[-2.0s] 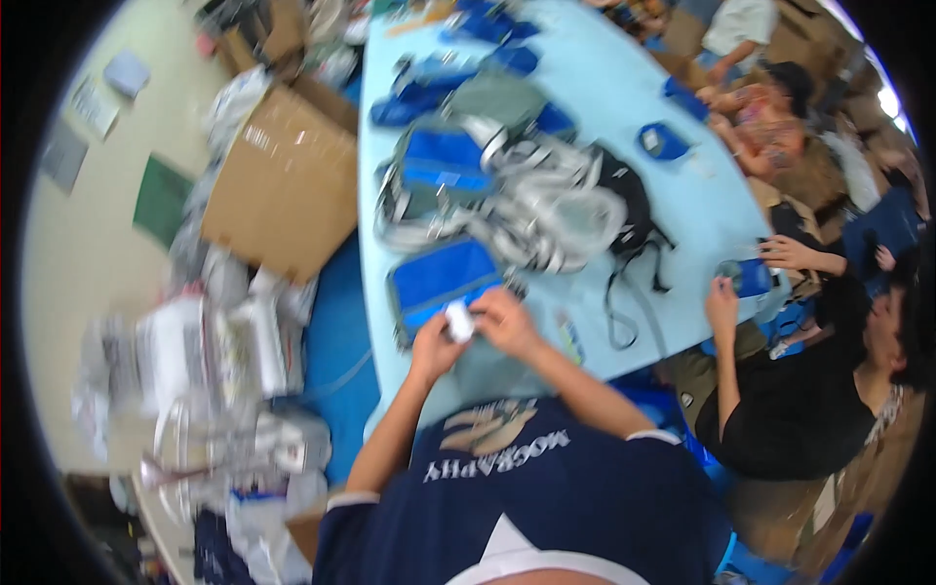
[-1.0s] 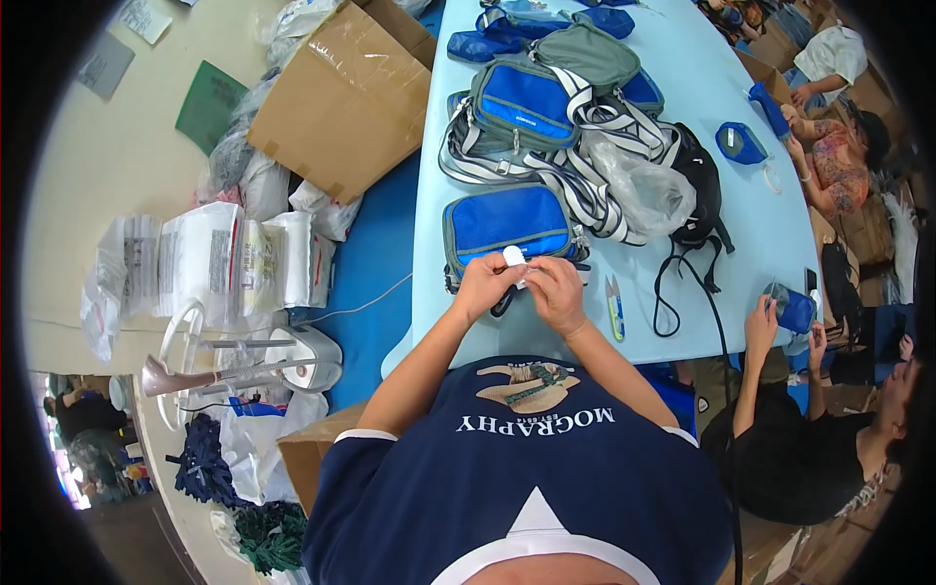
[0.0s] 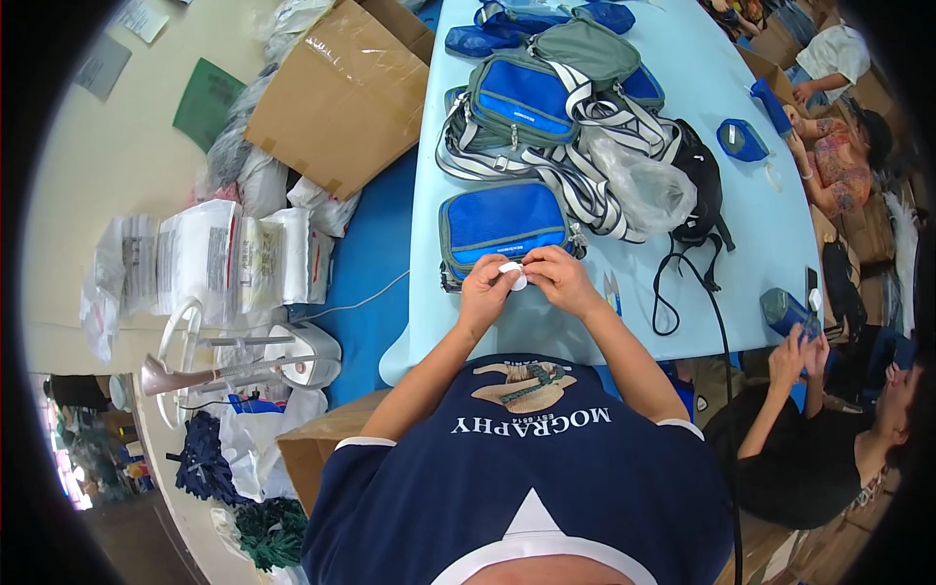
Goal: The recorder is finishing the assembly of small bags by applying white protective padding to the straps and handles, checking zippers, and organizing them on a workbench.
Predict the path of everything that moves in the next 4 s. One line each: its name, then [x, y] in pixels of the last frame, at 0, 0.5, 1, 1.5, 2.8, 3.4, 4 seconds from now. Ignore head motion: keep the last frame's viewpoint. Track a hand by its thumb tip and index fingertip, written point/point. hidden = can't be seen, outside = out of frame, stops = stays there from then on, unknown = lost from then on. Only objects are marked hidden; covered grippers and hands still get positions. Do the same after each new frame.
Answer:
blue and grey shoulder bag: [506, 228] [502, 228] [501, 226] [504, 230] [491, 286] [500, 252] [488, 252]
white protective strap wrap: [513, 275] [506, 268] [506, 275] [502, 276] [517, 177] [505, 168] [489, 172]
left hand: [518, 273]/[518, 269] [515, 271]/[515, 267] [513, 275]/[514, 267] [513, 293]/[505, 270] [474, 225]/[495, 186] [464, 211]/[479, 184] [490, 221]/[479, 187]
right hand: [533, 277]/[530, 269] [532, 277]/[528, 272] [522, 278]/[521, 269] [521, 286]/[522, 282] [520, 236]/[505, 199] [506, 220]/[501, 191] [495, 231]/[494, 186]

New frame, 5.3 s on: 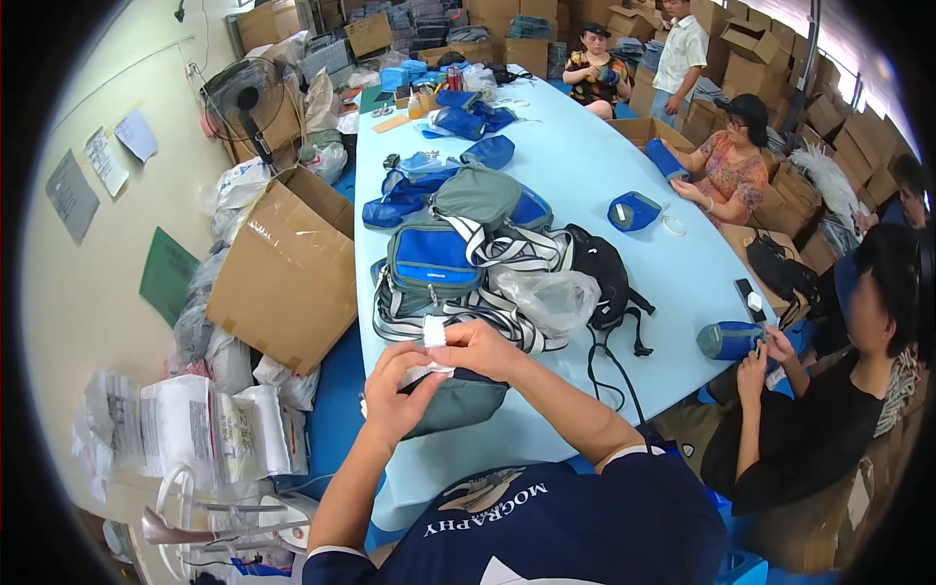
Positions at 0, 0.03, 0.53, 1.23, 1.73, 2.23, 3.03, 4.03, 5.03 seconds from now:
blue and grey shoulder bag: [450, 398] [453, 396] [458, 407] [457, 406] [460, 401] [458, 416] [420, 439] [385, 404] [397, 408]
white protective strap wrap: [434, 338] [439, 339] [442, 350] [444, 353] [445, 348] [432, 377] [391, 378] [292, 346] [294, 376]
left hand: [443, 375]/[428, 355] [445, 376]/[433, 360] [447, 386]/[446, 374] [446, 386]/[435, 377] [448, 386]/[439, 381] [447, 387]/[444, 382] [423, 419]/[410, 400] [294, 376]/[310, 348] [336, 364]/[337, 349]
right hand: [435, 357]/[430, 358] [437, 355]/[431, 354] [438, 358]/[438, 359] [440, 356]/[438, 355] [441, 354]/[443, 353] [440, 378]/[431, 356] [453, 396]/[431, 348] [411, 413]/[417, 368] [413, 383]/[412, 349]

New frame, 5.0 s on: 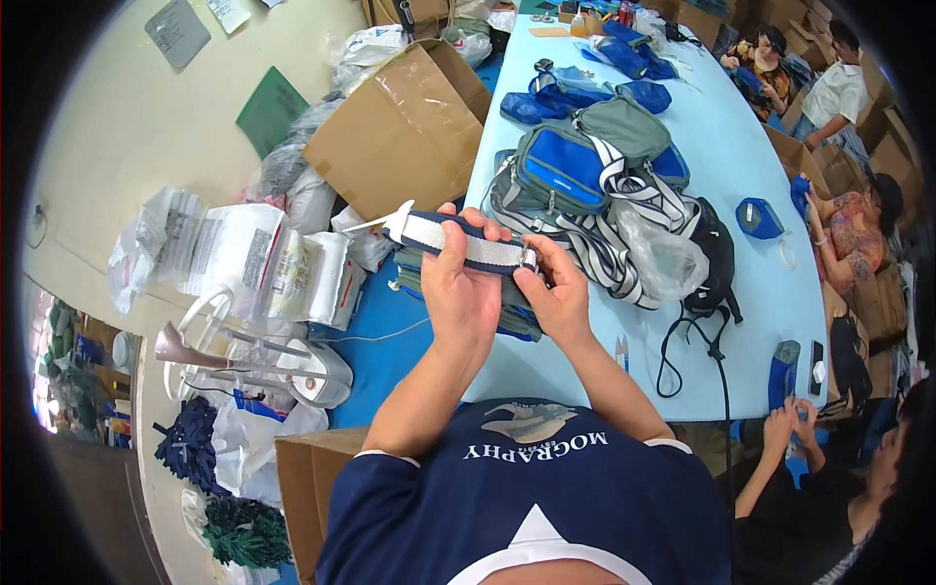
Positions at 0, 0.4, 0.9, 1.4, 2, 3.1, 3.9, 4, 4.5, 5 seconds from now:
blue and grey shoulder bag: [490, 292] [458, 290] [517, 346] [525, 336] [524, 332] [521, 325] [550, 323] [553, 325] [552, 320] [545, 319]
white protective strap wrap: [392, 221] [414, 226] [541, 270] [528, 264] [532, 248] [575, 236] [566, 238] [568, 238] [560, 245] [568, 249]
left hand: [449, 221]/[454, 207] [465, 227]/[477, 218] [500, 355]/[502, 329] [519, 315]/[509, 287] [529, 295]/[523, 275] [560, 280]/[551, 259] [547, 282]/[548, 271] [549, 283]/[552, 270] [544, 288]/[548, 280] [551, 293]/[544, 273]
right hand: [516, 274]/[527, 240] [536, 288]/[533, 253] [545, 314]/[536, 243] [537, 305]/[536, 280] [541, 289]/[548, 268] [573, 240]/[561, 236] [560, 245]/[557, 249] [562, 246]/[557, 250] [554, 253]/[554, 256] [568, 252]/[568, 259]

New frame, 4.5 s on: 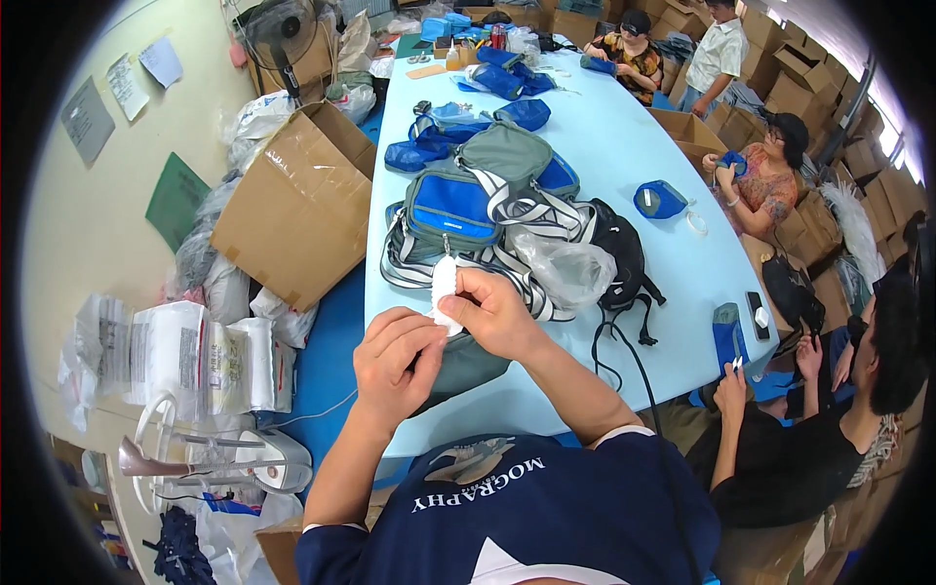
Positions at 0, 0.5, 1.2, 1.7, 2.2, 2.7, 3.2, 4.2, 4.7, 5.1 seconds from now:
blue and grey shoulder bag: [458, 366] [452, 365] [448, 375] [446, 369] [470, 371] [429, 395] [339, 504] hidden hidden hidden
white protective strap wrap: [446, 294] [456, 295] [439, 310] [436, 296] [421, 317] [410, 346] [296, 467] hidden hidden hidden
left hand: [441, 339]/[442, 331] [450, 341]/[437, 325] [439, 312]/[432, 311] [431, 297]/[430, 292] [458, 352]/[428, 294] [427, 387]/[427, 340] [306, 474]/[314, 466] [289, 456]/[287, 454] [356, 425]/[352, 419] [366, 426]/[365, 424]
right hand: [444, 302]/[445, 304] [458, 297]/[460, 303] [441, 314]/[442, 311] [441, 332]/[438, 314] [443, 346]/[429, 294] [444, 389]/[438, 349] [431, 383]/[401, 337] [496, 295]/[499, 282] [463, 217]/[469, 201] [471, 199]/[479, 187]

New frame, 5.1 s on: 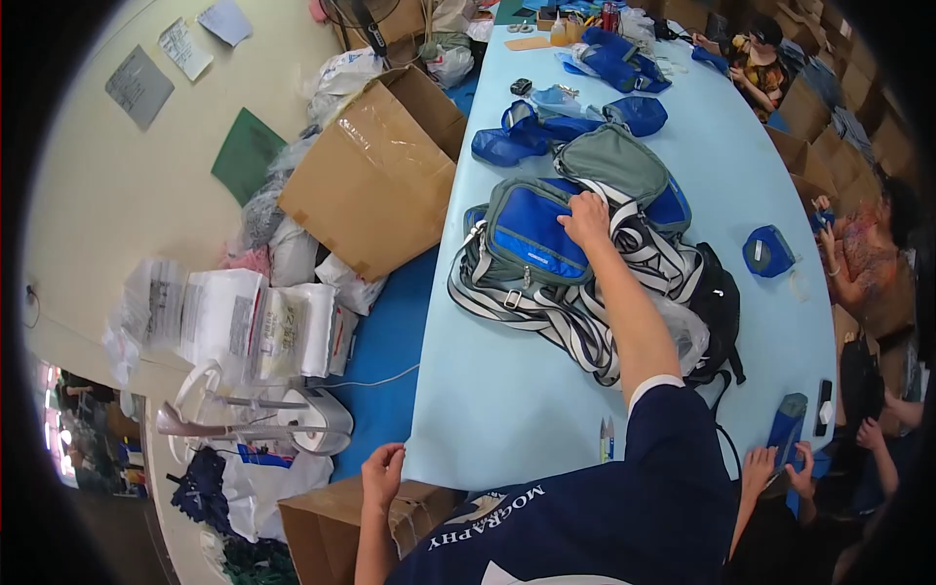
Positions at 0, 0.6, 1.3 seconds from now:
blue and grey shoulder bag: [538, 231] [384, 435] [439, 463]
left hand: [403, 451]/[403, 447] [368, 435]/[324, 403] [411, 450]/[402, 448]
right hand: [564, 219]/[576, 205] [477, 432]/[469, 421] [506, 418]/[504, 410]

